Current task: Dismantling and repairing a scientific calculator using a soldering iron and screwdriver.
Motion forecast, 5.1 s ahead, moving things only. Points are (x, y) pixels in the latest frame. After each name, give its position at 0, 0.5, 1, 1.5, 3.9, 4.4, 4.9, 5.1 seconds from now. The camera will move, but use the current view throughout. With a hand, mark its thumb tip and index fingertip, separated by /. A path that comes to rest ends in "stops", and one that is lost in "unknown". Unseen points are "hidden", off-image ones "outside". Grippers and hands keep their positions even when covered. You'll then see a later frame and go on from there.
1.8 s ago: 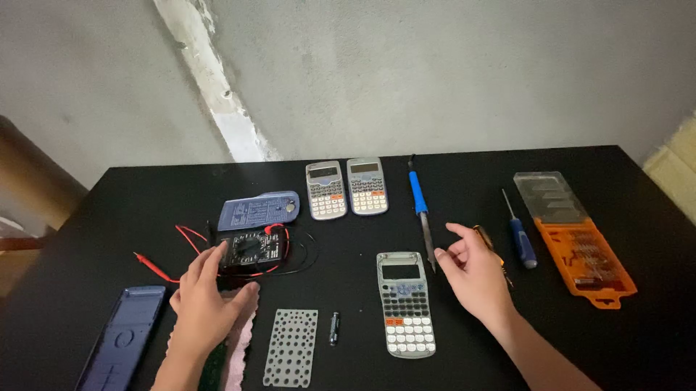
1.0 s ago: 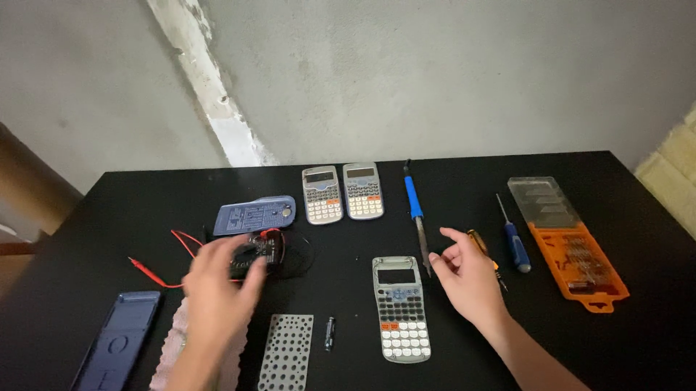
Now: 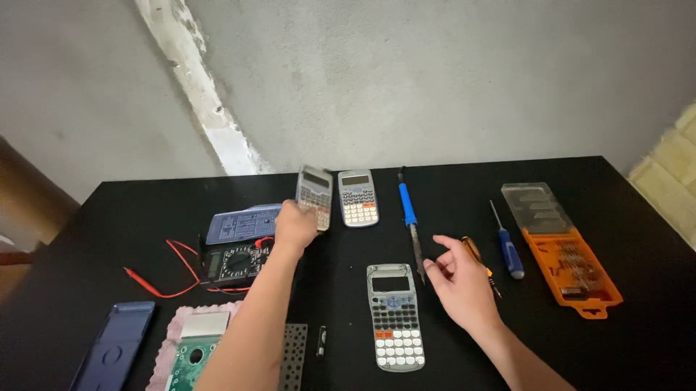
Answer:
silver scientific calculator with blue back: (314, 198) (318, 281) (391, 301) (401, 310) hidden hidden hidden hidden
left hand: (310, 213)/(304, 215) (329, 284)/(352, 300) (360, 327)/(363, 295) (373, 338)/(376, 306) unknown
right hand: (429, 266)/(436, 241) (426, 267)/(433, 244) (420, 315)/(405, 301) (432, 311)/(407, 297) (466, 257)/(443, 257) (456, 260)/(441, 257) (447, 262)/(436, 259) (436, 270)/(434, 261)

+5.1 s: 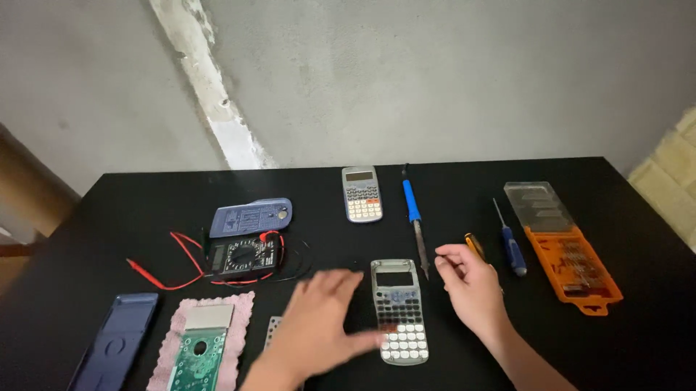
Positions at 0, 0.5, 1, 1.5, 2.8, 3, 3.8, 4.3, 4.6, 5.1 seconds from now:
left hand: (384, 339)/(358, 276) (392, 383)/(361, 289) (371, 279)/(365, 267) (368, 269)/(371, 266) (369, 269)/(372, 268) (369, 269)/(372, 269) (366, 268)/(371, 265) (362, 264)/(365, 256) stops
right hand: (440, 264)/(437, 255) (410, 232)/(426, 239) (414, 230)/(422, 230) (416, 228)/(415, 222) (413, 234)/(419, 223) (413, 235)/(418, 223) (411, 233)/(421, 222) (417, 225)/(421, 228) (411, 217)/(411, 211) (405, 220)/(414, 213)

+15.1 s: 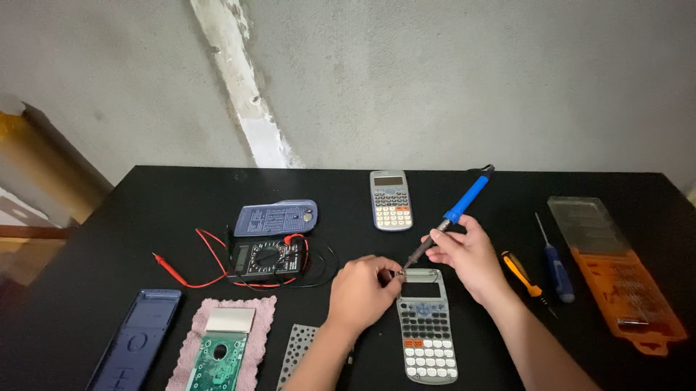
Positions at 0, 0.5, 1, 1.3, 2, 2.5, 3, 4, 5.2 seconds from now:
right hand: (437, 234)/(443, 223) (440, 235)/(443, 227) (461, 220)/(454, 225) stops

